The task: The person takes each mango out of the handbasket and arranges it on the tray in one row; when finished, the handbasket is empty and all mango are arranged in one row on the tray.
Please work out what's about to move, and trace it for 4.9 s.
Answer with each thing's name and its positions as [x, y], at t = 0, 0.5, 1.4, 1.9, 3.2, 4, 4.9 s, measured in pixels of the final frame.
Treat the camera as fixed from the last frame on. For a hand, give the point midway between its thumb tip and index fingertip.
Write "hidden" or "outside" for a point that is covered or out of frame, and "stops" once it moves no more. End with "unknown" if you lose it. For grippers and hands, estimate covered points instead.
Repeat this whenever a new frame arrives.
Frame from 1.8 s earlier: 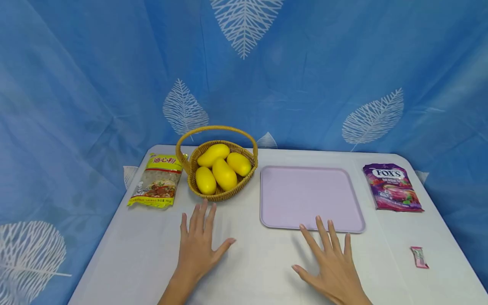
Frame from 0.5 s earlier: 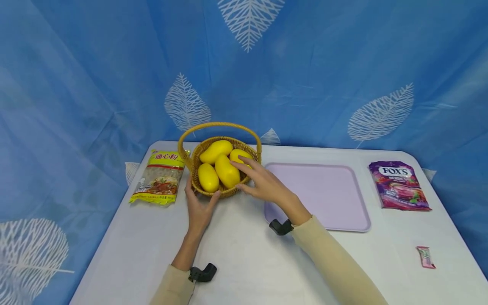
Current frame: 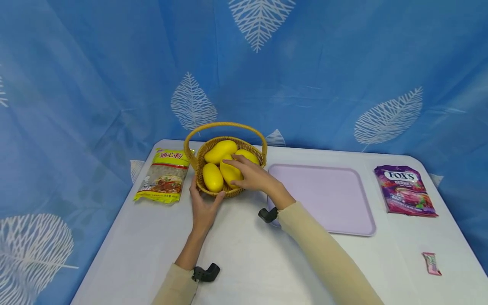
yellow mango: [230, 171] [230, 170] [229, 170] [230, 166] [286, 168] [283, 185] [284, 185]
right hand: [228, 173] [226, 177] [227, 175] [227, 169] [286, 170] [283, 184] [284, 183]

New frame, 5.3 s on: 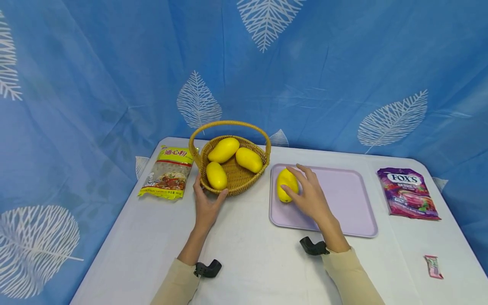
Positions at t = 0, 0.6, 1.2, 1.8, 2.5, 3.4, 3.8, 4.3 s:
yellow mango: [217, 175] [217, 175] [215, 175] [216, 175] [217, 175] [221, 165] [232, 156] [275, 152]
right hand: [286, 178] [234, 169] [214, 174] [214, 177] [215, 178] [220, 169] [232, 165] [275, 166]

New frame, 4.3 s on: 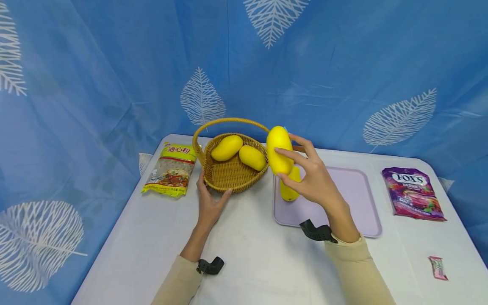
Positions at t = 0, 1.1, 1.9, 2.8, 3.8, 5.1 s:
yellow mango: [280, 151] [313, 182] stops
yellow mango: [252, 158] [252, 158] [252, 158] [252, 158] [241, 160] [242, 159]
right hand: [280, 164] [311, 186] [310, 186] [255, 173] [238, 160] [238, 162]

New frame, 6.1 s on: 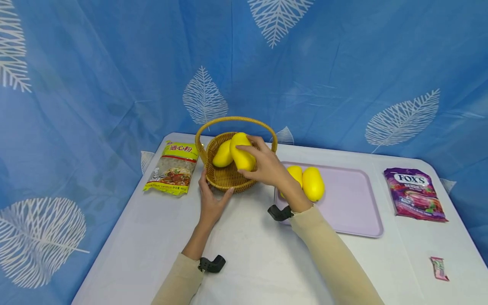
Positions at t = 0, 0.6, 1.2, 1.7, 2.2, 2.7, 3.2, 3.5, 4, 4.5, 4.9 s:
yellow mango: [243, 152] [254, 146] [298, 139] [332, 155] [337, 177] [336, 185] stops
right hand: [239, 159] [253, 158] [297, 152] [332, 164] [337, 183] [334, 189] [334, 189] [333, 190] [327, 184] [271, 177] [244, 165]

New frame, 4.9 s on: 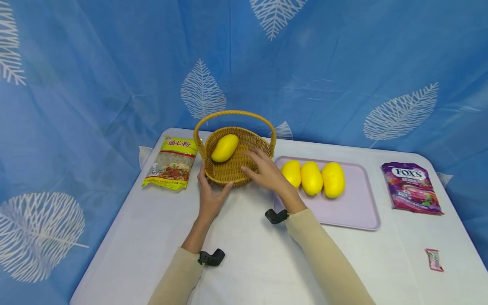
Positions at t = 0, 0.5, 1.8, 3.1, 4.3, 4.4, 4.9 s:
yellow mango: [225, 147] [225, 148] [225, 159] [236, 154] [329, 141] [337, 144] [360, 166]
right hand: [243, 160] [232, 151] [221, 164] [234, 162] [329, 153] [337, 156] [360, 173]

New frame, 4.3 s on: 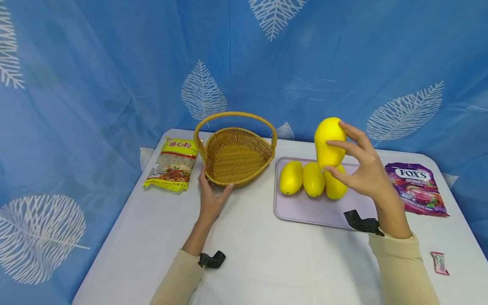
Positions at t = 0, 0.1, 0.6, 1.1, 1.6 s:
yellow mango: [330, 144] [338, 147] [362, 168] [360, 179] [358, 183]
right hand: [330, 156] [339, 158] [362, 174] [360, 184] [358, 187]

